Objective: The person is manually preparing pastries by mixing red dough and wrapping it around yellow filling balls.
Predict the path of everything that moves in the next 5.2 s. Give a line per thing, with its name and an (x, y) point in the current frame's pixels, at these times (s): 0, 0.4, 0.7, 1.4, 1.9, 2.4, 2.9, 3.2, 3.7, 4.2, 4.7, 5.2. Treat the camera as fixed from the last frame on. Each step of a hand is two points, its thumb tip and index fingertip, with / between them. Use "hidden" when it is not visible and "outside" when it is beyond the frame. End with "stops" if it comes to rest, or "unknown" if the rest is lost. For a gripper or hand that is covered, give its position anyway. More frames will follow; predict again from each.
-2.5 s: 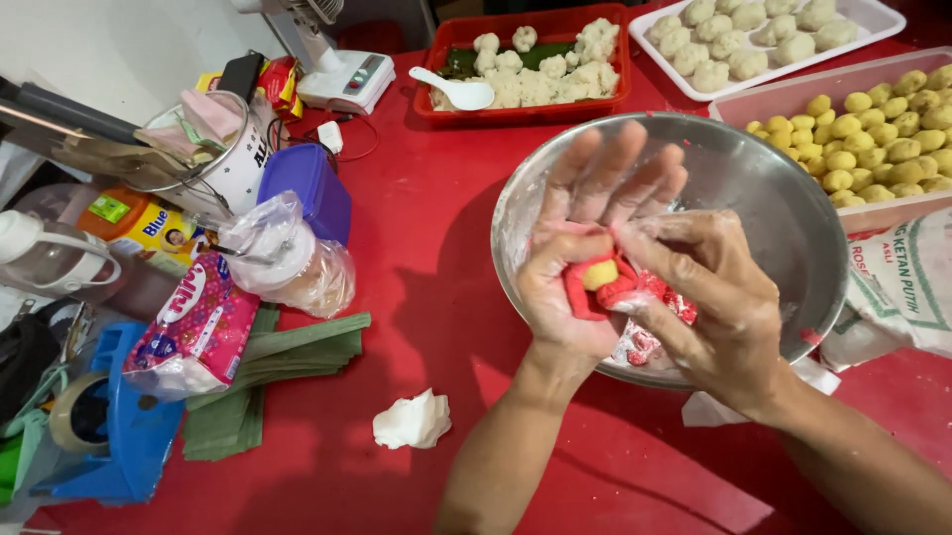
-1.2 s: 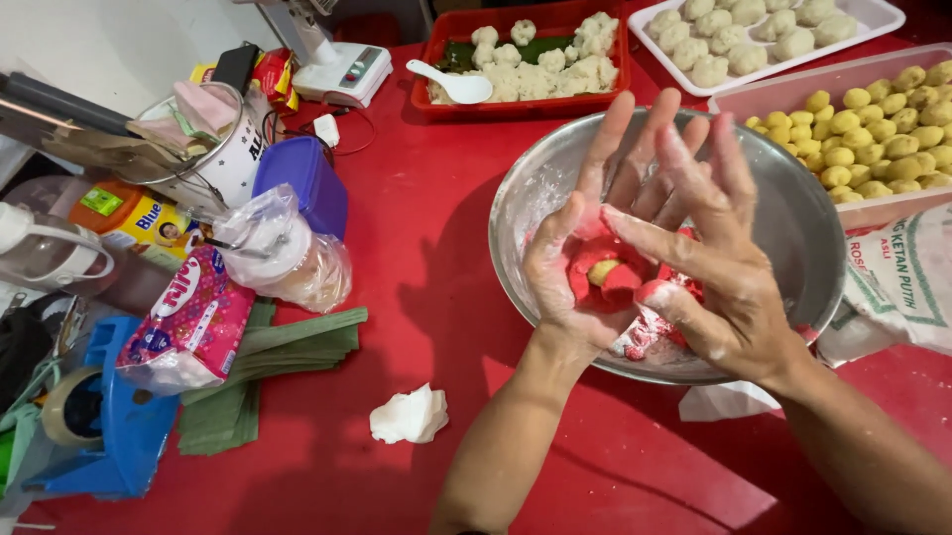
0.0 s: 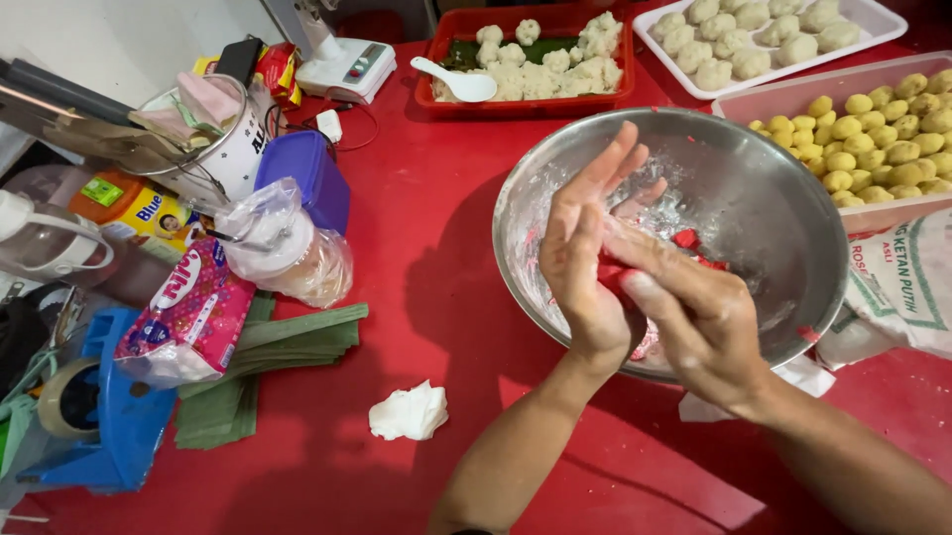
red dough ball with yellow filling: (613, 276) (609, 273) (604, 269) (599, 267) (607, 279) (593, 274) (599, 272) (601, 280) (605, 280) (617, 289) (622, 296) (608, 293)
left hand: (587, 208)/(619, 149) (589, 180)/(644, 110) (587, 173)/(647, 115) (561, 181)/(625, 103) (597, 209)/(648, 107) (553, 171)/(637, 92) (549, 167)/(624, 94) (572, 177)/(645, 102) (587, 176)/(647, 114) (593, 161)/(667, 130) (604, 161)/(658, 134) (584, 166)/(614, 140)
right hand: (630, 279)/(607, 234) (625, 323)/(614, 232) (630, 304)/(613, 252) (632, 291)/(606, 229) (631, 322)/(611, 241) (625, 322)/(613, 235) (645, 324)/(632, 232) (630, 334)/(609, 259) (614, 320)/(599, 256) (625, 327)/(601, 252) (614, 340)/(608, 257) (617, 334)/(591, 255)

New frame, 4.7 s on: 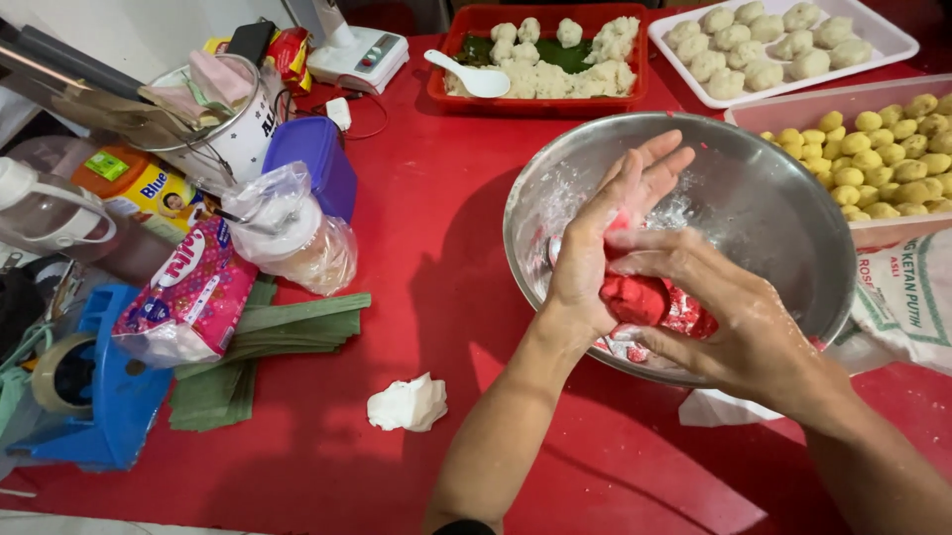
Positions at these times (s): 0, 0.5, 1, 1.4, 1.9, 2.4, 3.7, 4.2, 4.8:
red dough ball with yellow filling: (635, 296) (622, 292) (626, 295) (624, 296) (631, 306) (691, 220) (676, 209) (679, 218) (624, 251)
left hand: (626, 160)/(679, 137) (606, 164)/(636, 140) (617, 167)/(644, 143) (654, 180)/(662, 149) (648, 167)/(675, 151) (644, 175)/(689, 171) (662, 188)/(678, 145) (657, 197)/(675, 139) (579, 163)/(628, 124)
right hand: (625, 339)/(624, 256) (629, 333)/(607, 254) (641, 331)/(618, 256) (626, 327)/(625, 260) (632, 348)/(617, 288) (693, 259)/(713, 184) (699, 219)/(729, 134) (702, 226)/(708, 140) (641, 298)/(631, 211)

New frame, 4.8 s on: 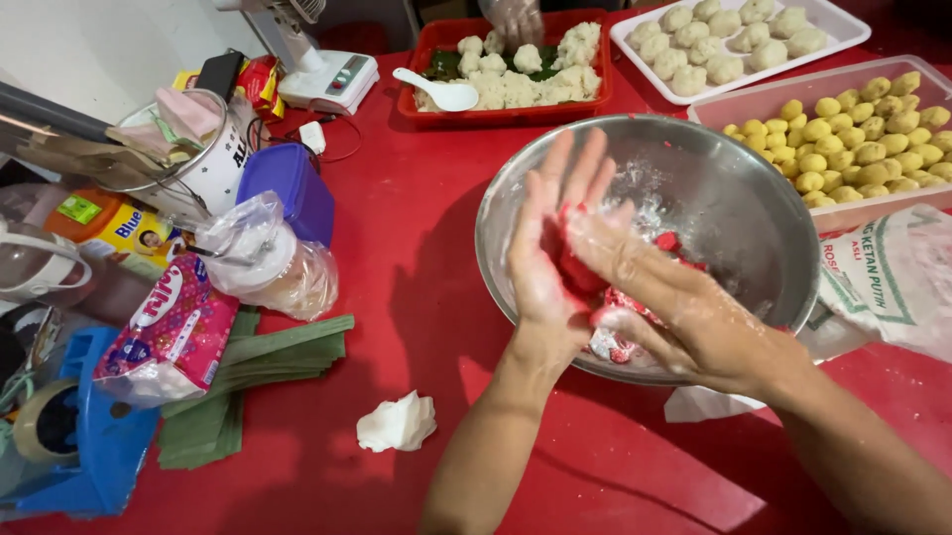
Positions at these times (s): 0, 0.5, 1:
red dough ball with yellow filling: (586, 260) (596, 270) (594, 284)
left hand: (535, 177)/(582, 134) (544, 185)/(602, 139) (525, 177)/(591, 121)
right hand: (605, 306)/(586, 223) (599, 316)/(591, 238) (616, 321)/(580, 264)

